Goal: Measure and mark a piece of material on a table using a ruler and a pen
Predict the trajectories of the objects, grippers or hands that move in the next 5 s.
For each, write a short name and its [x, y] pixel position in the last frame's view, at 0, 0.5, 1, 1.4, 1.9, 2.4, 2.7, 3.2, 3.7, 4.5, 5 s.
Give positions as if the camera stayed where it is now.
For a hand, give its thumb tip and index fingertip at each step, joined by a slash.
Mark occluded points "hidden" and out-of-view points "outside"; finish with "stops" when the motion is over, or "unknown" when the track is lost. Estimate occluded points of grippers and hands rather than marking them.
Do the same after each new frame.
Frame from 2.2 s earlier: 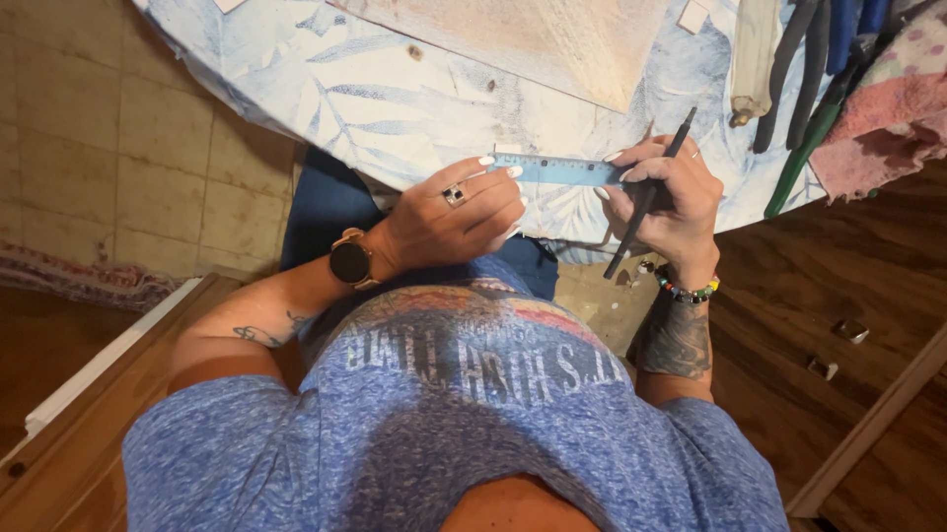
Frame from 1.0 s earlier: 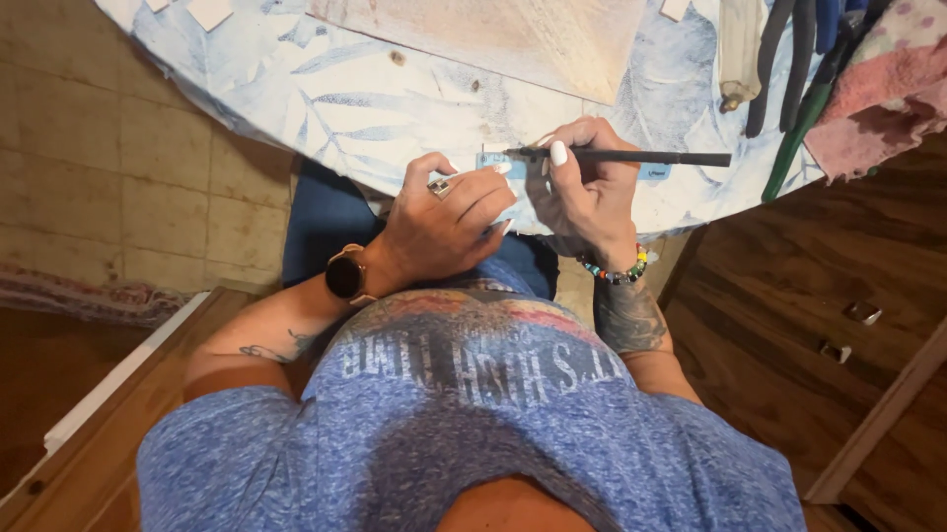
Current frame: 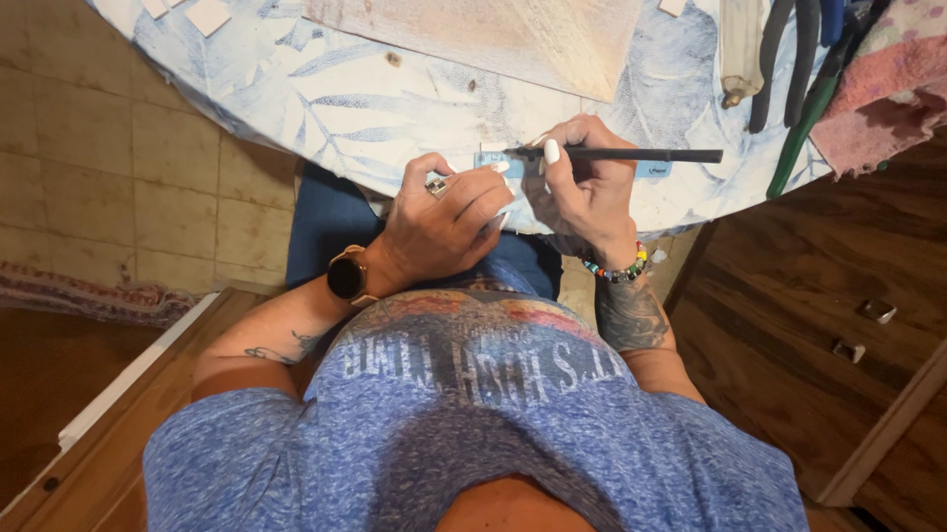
light blue ruler: [571, 164] [571, 165] [572, 167] [586, 180] [623, 165] [526, 172] [520, 165] [516, 162] [494, 163] stops
black pen: [613, 154] [613, 154] [623, 168] [674, 192] [711, 188] [612, 172] [600, 179] [601, 171] [570, 184] stops
small white square tile: [493, 146] [493, 146] [493, 146] [493, 146] [508, 161] [508, 149] stops
left hand: [505, 213]/[514, 190] [505, 212]/[514, 190] [506, 214]/[513, 196] [467, 185]/[466, 141] [514, 178]/[485, 169] [504, 209]/[516, 196] [500, 208]/[511, 186] [493, 202]/[505, 181] [464, 210]/[480, 181] [473, 215]/[486, 184] [472, 212]/[486, 181]
right hand: [548, 140]/[544, 148] [549, 138]/[545, 147] [575, 174]/[594, 153] [645, 190]/[648, 188] [646, 197]/[696, 184] [546, 190]/[590, 192] [540, 184]/[582, 192] [540, 182]/[581, 187] [520, 180]/[563, 183] stops

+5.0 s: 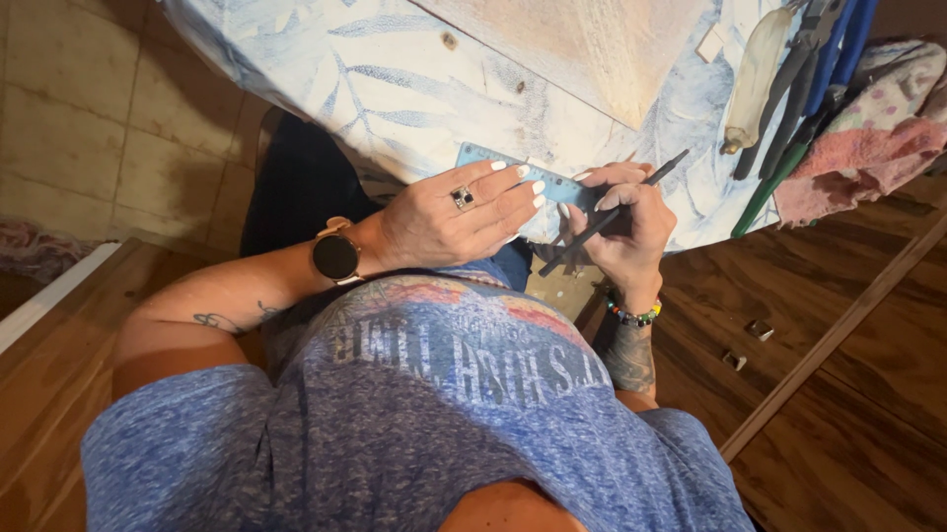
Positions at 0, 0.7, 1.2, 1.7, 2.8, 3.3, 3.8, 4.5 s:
light blue ruler: [547, 183] [550, 187] [542, 184] [539, 184] [542, 187] [574, 188] [769, 203] [794, 211]
black pen: [614, 213] [651, 201] [640, 208] [628, 200] [666, 212] [643, 213] [749, 287] [762, 291]
small white square tile: [539, 160] [539, 160] [539, 160] [539, 160] [539, 160] [536, 165] [534, 169] [703, 107]
left hand: [518, 229]/[536, 200] [518, 231]/[534, 201] [513, 231]/[532, 202] [511, 230]/[528, 201] [514, 230]/[529, 202] [517, 228]/[535, 189] [541, 190]/[547, 168] [748, 99]/[779, 87]
right hand: [564, 202]/[607, 210] [614, 210]/[627, 188] [579, 188]/[573, 177] [567, 178]/[564, 172] [598, 184]/[590, 174] [583, 205]/[624, 202] [757, 253]/[790, 271] [774, 257]/[805, 274]

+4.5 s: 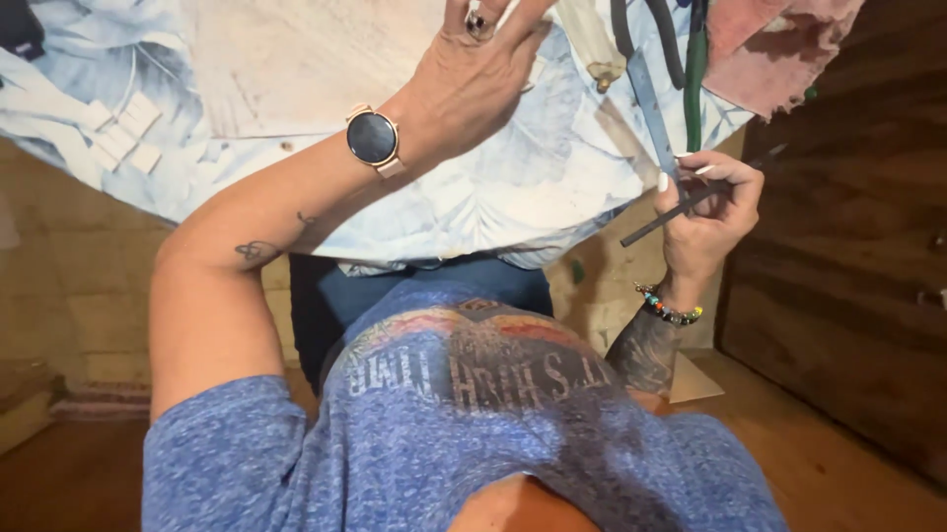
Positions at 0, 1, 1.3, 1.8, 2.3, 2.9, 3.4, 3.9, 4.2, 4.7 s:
light blue ruler: [653, 118] [466, 111] [473, 102] [456, 101] [454, 102] [449, 140] [411, 209] [479, 165] [445, 191] [386, 208]
black pen: [675, 213] [537, 154] [537, 152] [519, 179] [514, 188] [521, 191] [481, 204] [545, 199] [516, 206] [466, 201]
small white square tile: hidden hidden hidden [257, 33] [340, 193] [334, 212] [327, 207] [345, 201] [356, 198] [356, 198]
left hand: [512, 57]/[525, 33] outside outside [260, 70]/[256, 26] [340, 212]/[341, 205] [325, 217]/[333, 209] [317, 258]/[312, 245] [336, 231]/[313, 204] [335, 232]/[315, 198] [348, 279]/[366, 255]
right hand: [667, 172]/[710, 173] [500, 150]/[536, 128] [505, 145]/[538, 127] [486, 156]/[531, 139] [487, 155]/[530, 141] [477, 177]/[520, 167] [445, 214]/[468, 205] [510, 191]/[541, 183] [484, 208]/[501, 195] [430, 209]/[459, 203]

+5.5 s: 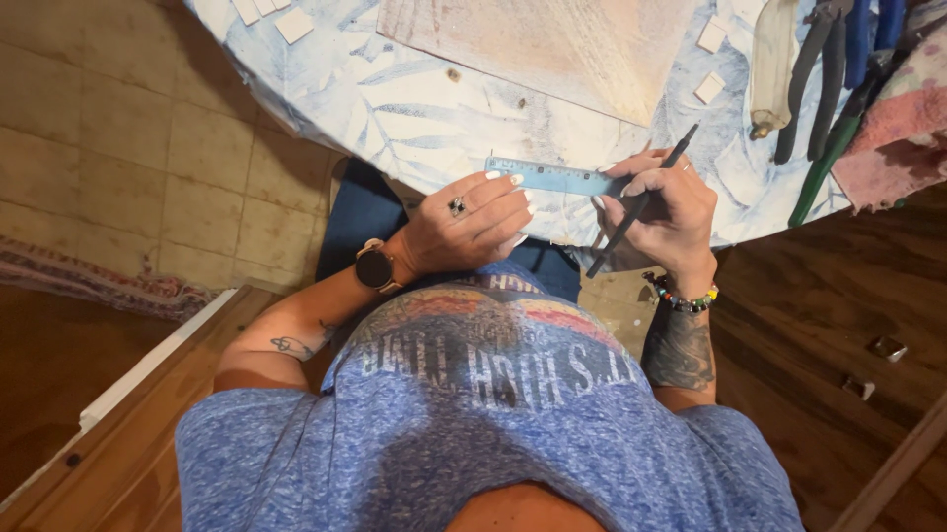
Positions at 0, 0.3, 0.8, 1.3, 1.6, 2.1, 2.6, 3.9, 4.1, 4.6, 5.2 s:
light blue ruler: [567, 179] [567, 178] [567, 177] [570, 179] [577, 183] [574, 179] [572, 177] [572, 178] [572, 178] [573, 179] [580, 210]
black pen: [642, 201] [642, 201] [642, 201] [641, 202] [689, 187] [626, 159] [615, 164] [612, 166] [612, 166] [638, 175] [647, 219]
left hand: [522, 227]/[531, 210] [522, 224]/[531, 209] [523, 225]/[532, 208] [527, 224]/[533, 209] [529, 223]/[532, 208] [525, 235]/[525, 204] [523, 234]/[524, 201] [523, 233]/[525, 201] [523, 232]/[525, 201] [524, 236]/[524, 206] [491, 187]/[488, 147]
right hand: [597, 193]/[632, 201] [598, 192]/[631, 202] [599, 192]/[631, 202] [598, 193]/[630, 203] [672, 195]/[647, 162] [557, 151]/[551, 151] [552, 150]/[545, 152] [551, 153]/[544, 155] [551, 151]/[545, 153] [579, 154]/[567, 148] [608, 220]/[639, 228]

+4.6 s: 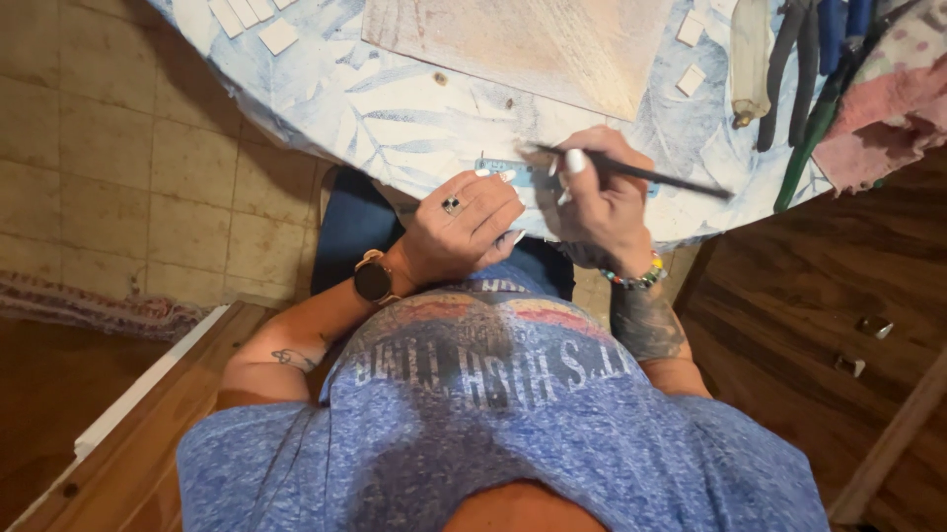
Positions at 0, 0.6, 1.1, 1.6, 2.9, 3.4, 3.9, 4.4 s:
light blue ruler: [567, 177] [574, 208] [633, 142] [532, 184] [522, 163] [519, 161] [516, 164] [495, 164]
black pen: [630, 170] [641, 212] [696, 200] [604, 171] [596, 164] [655, 153] [635, 165] [601, 156]
small white square tile: [494, 152] [494, 152] [515, 170] [515, 161] stops
left hand: [522, 235]/[520, 206] [487, 189]/[482, 150] [514, 222]/[506, 194] [496, 198]/[506, 194] [478, 175]/[489, 176] [474, 180]/[483, 179] [476, 184]/[482, 181] [464, 182]/[474, 180]
right hand: [572, 152]/[559, 147] [603, 216]/[633, 222] [662, 182]/[692, 192] [554, 196]/[589, 194] [555, 176]/[587, 179] [628, 151]/[634, 129] [612, 141]/[593, 118] [541, 156]/[535, 154]

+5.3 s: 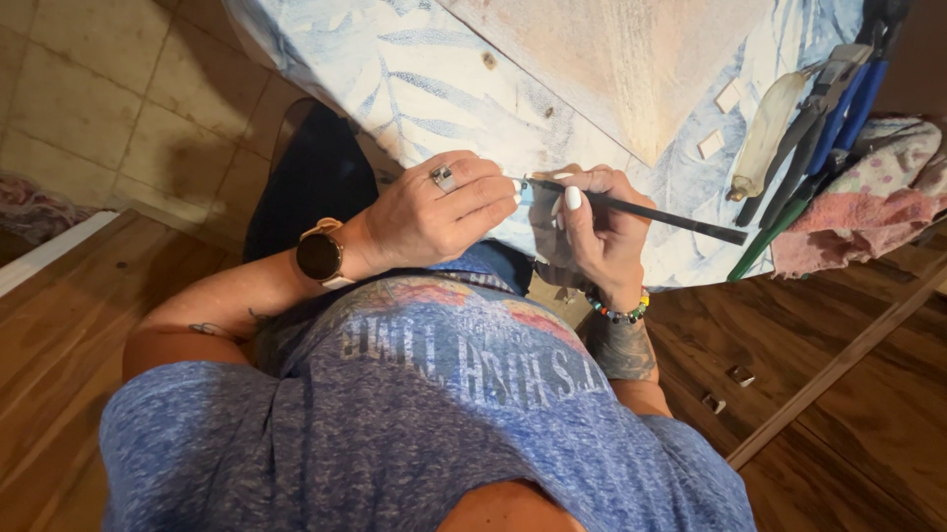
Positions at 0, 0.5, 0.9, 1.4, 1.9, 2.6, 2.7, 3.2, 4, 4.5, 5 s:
light blue ruler: [539, 194] [546, 195] [560, 205] [604, 177] [760, 188] [842, 219] [845, 217] [830, 215] [786, 235] [766, 252] [764, 249]
black pen: [635, 208] [655, 210] [617, 245] [645, 246] [713, 291] [771, 312] [773, 311] [768, 318] [758, 309] stops
small white square tile: [534, 173] [534, 173] [534, 173] [534, 173] [533, 173] [784, 105] [792, 91] [771, 88] stops
left hand: [508, 204]/[513, 200] [508, 205]/[516, 200] [520, 221]/[528, 211] [550, 258]/[558, 204] [556, 224]/[561, 200] [820, 140]/[824, 121] [826, 127]/[828, 110] [857, 22]/outside outside outside outside
right hand: [567, 194]/[558, 186] [582, 191]/[573, 185] [583, 218]/[594, 202] [623, 233]/[658, 213] [722, 239]/[754, 244] [780, 267]/[799, 271] [782, 268]/[799, 272] [776, 270]/[798, 270] [769, 263]/[783, 267] [765, 272]/[774, 273] [761, 265]/[776, 269]

